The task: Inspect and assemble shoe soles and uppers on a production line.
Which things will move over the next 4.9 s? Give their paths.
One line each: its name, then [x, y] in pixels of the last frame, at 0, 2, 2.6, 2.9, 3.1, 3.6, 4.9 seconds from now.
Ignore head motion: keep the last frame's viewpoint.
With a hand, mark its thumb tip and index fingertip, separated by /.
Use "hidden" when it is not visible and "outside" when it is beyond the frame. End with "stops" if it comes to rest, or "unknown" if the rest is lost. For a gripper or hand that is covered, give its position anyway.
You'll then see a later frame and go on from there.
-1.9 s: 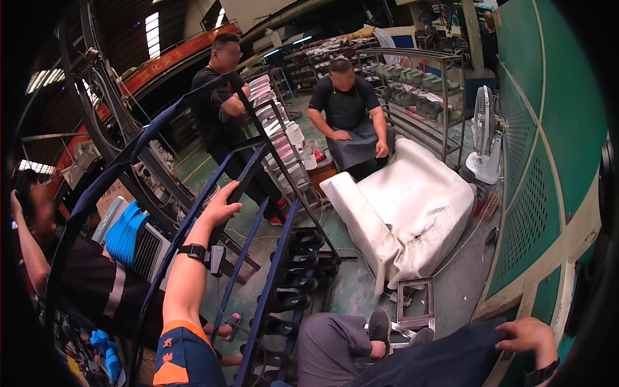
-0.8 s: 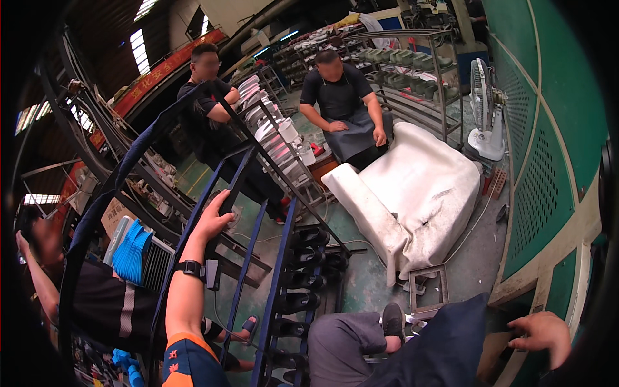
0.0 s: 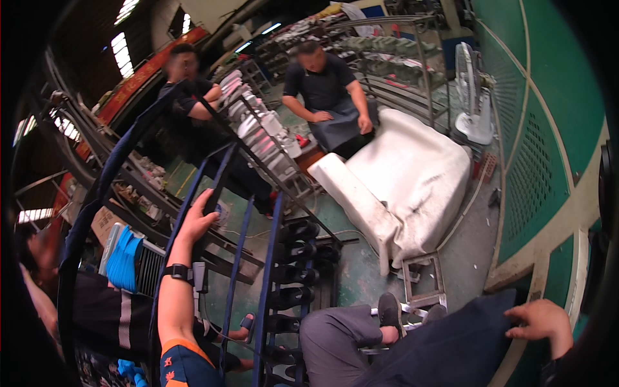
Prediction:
black slip-on shoe: hidden hidden [408, 350] [402, 353] [400, 354] [393, 359] [401, 344]
left hand: [217, 217]/[213, 191] [447, 343]/[470, 304] [389, 348]/[402, 342] [398, 310]/[395, 298] [407, 294]/[414, 290] [403, 310]/[413, 311] [366, 331]/[400, 319]

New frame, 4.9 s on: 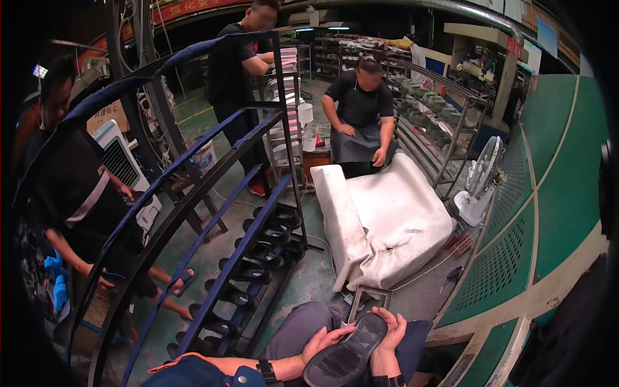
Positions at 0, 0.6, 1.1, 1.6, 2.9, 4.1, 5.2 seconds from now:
black slip-on shoe: [347, 352] [344, 353] [367, 328] [369, 332] [364, 339] [363, 347] [342, 359]
left hand: [326, 328]/[356, 329] [321, 330]/[354, 335] [348, 290]/[378, 306] [352, 302]/[379, 314] [347, 320]/[368, 334] [342, 329]/[363, 343] [319, 369]/[337, 352]
right hand: [401, 316]/[379, 310] [396, 316]/[377, 311] [394, 316]/[383, 313] [397, 319]/[396, 312] [397, 321]/[393, 311] [401, 327]/[396, 317] [389, 322]/[378, 320]

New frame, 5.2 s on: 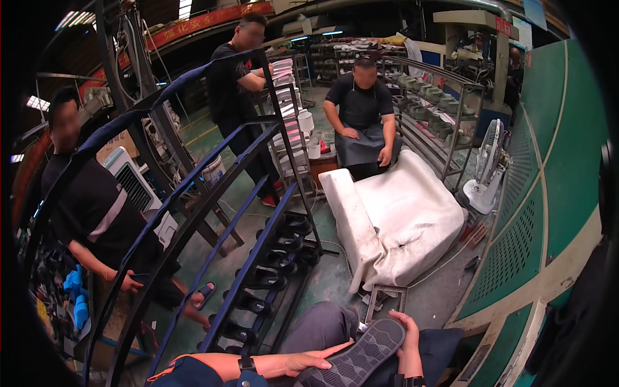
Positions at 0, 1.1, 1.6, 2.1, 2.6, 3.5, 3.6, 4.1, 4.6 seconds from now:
black slip-on shoe: [356, 356] [302, 303] [289, 293] [295, 293] [321, 315] [213, 249] stops
olive green shoe last: hidden [359, 303] [352, 311] [397, 229] [356, 208] stops
left hand: [330, 366]/[351, 349] [278, 313]/[297, 304] [272, 304]/[289, 298] [280, 307]/[293, 287] [333, 356]/[344, 328] [288, 259]/[278, 241] [321, 298]/[322, 284] [321, 305]/[323, 296] [309, 293]/[314, 283]
right hand: [404, 317]/[393, 315] [378, 326]/[352, 326] [365, 334]/[347, 338] [410, 253]/[392, 250] [384, 316]/[362, 305] [363, 311]/[355, 307] [375, 304]/[367, 299] [404, 312]/[398, 307] [444, 342]/[444, 333]

